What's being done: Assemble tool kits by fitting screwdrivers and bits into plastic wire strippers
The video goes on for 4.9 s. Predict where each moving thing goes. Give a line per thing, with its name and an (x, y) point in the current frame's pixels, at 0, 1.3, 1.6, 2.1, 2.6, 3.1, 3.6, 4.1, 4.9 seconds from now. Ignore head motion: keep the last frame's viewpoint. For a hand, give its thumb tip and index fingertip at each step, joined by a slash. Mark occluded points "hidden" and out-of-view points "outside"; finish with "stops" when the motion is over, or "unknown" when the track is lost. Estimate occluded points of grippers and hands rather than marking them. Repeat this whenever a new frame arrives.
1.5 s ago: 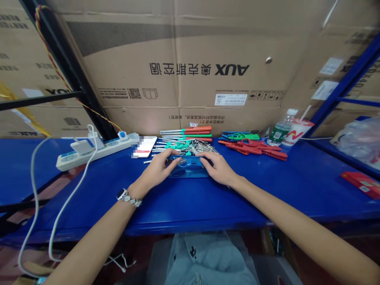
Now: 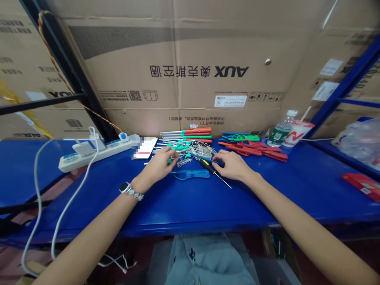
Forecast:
blue plastic handle shell (cover half): (214, 161) hidden hidden hidden hidden hidden (227, 163) stops
silver metal tube with wire: hidden hidden (181, 144) (182, 149) (183, 151) (178, 143) (173, 154) (176, 164) (175, 169)
left hand: (177, 158)/(178, 161) (181, 149)/(181, 149) (183, 145)/(183, 144) (184, 151)/(185, 150) (183, 154)/(184, 149) (180, 145)/(182, 145) (179, 153)/(175, 160) (172, 164)/(171, 170) (180, 172)/(177, 169)
right hand: (214, 164)/(213, 163) (194, 151)/(194, 145) (196, 152)/(195, 148) (198, 141)/(195, 140) (196, 141)/(196, 137) (199, 149)/(197, 134) (193, 157)/(193, 160) (192, 165)/(192, 165) (191, 176)/(188, 176)

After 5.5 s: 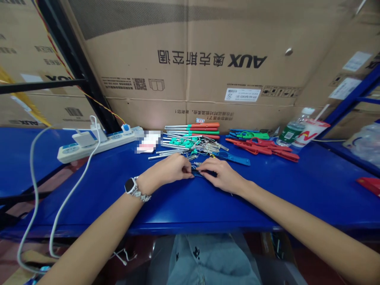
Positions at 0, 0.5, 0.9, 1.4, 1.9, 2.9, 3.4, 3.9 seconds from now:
left hand: (193, 176)/(189, 178) (192, 176)/(187, 177) (190, 176)/(188, 177) (189, 175)/(189, 173) (189, 170)/(189, 172) (192, 172)/(190, 169) (190, 171)/(190, 170) (188, 172)/(189, 174)

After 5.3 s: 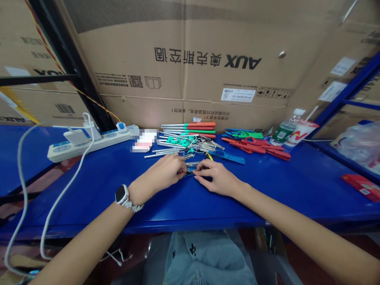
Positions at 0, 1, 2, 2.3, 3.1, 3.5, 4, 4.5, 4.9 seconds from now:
blue plastic handle shell (base half): (191, 171) (191, 168) (195, 170) (196, 172) (197, 170) stops
silver metal tube with wire: hidden (138, 187) (158, 177) (158, 177) hidden hidden hidden hidden hidden
small clear cartridge insert: hidden hidden (190, 156) (190, 159) (197, 165) (195, 167) (197, 167) (197, 161) (197, 161)
left hand: (183, 172)/(184, 178) (189, 171)/(183, 174) (186, 159)/(186, 159) (188, 172)/(185, 162) (189, 173)/(190, 165) (191, 170)/(193, 168) (192, 171)/(195, 167) (194, 164)/(193, 158) (195, 164)/(192, 161)
right hand: (196, 177)/(193, 179) (197, 173)/(191, 168) (195, 163)/(194, 163) (196, 162)/(195, 162) (202, 168)/(202, 167) (201, 169)/(202, 168) (202, 167)/(204, 170) (203, 162)/(203, 166) (203, 162)/(200, 166)

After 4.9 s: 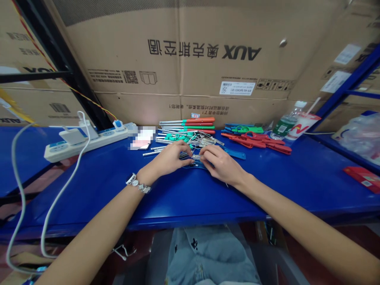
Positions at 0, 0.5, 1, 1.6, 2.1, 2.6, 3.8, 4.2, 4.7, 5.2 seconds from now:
right hand: (201, 158)/(199, 163) (203, 159)/(192, 155) (204, 161)/(194, 163) (201, 164)/(193, 163) (201, 162)/(193, 161) (200, 163)/(193, 162) (202, 160)/(194, 159) (204, 160)/(194, 158) (203, 163)/(191, 160) (202, 160)/(195, 160)

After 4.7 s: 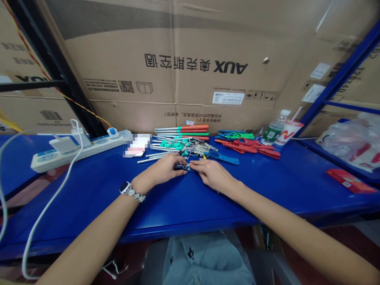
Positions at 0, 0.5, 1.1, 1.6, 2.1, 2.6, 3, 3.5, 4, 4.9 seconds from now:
small clear cartridge insert: (188, 166) (191, 166) (194, 165) (192, 167) (192, 166) (194, 165) (193, 166) (191, 166) (193, 166) (203, 168)
right hand: (198, 170)/(186, 167) (197, 166)/(190, 166) (199, 165)/(191, 165) (199, 167)/(191, 166) (199, 166)/(191, 165) (199, 165)/(191, 164) (197, 167)/(189, 166) (198, 169)/(189, 163) (194, 172)/(190, 163) (202, 164)/(195, 156)

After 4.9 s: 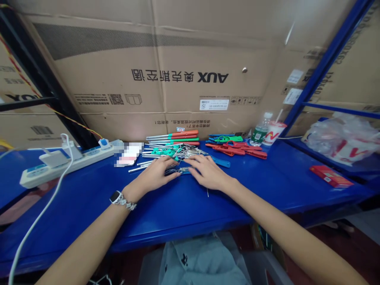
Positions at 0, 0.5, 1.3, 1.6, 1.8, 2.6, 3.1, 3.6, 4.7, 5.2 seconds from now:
blue plastic handle shell (cover half): (220, 162) (207, 157) (174, 160) (173, 165) (173, 168) (177, 163) (188, 159) (183, 163) (183, 163) hidden
silver metal tube with wire: hidden hidden (150, 186) (155, 181) (158, 179) (156, 174) (156, 176) (141, 179) stops
small green plastic trigger: hidden hidden hidden hidden hidden hidden hidden (174, 153) (175, 157) (180, 161)
left hand: (180, 173)/(179, 166) (200, 158)/(202, 154) (170, 161)/(168, 156) (163, 184)/(160, 173) (157, 182)/(162, 173) (159, 176)/(165, 174) (165, 177)/(168, 174) (166, 157)/(165, 161) (175, 161)/(177, 160) (181, 158)/(181, 156)
right hand: (191, 169)/(184, 161) (212, 163)/(208, 153) (174, 169)/(170, 158) (173, 173)/(170, 159) (174, 175)/(170, 164) (178, 166)/(172, 158) (191, 162)/(182, 156) (183, 157)/(179, 154) (176, 158)/(175, 157) (181, 156)/(177, 155)

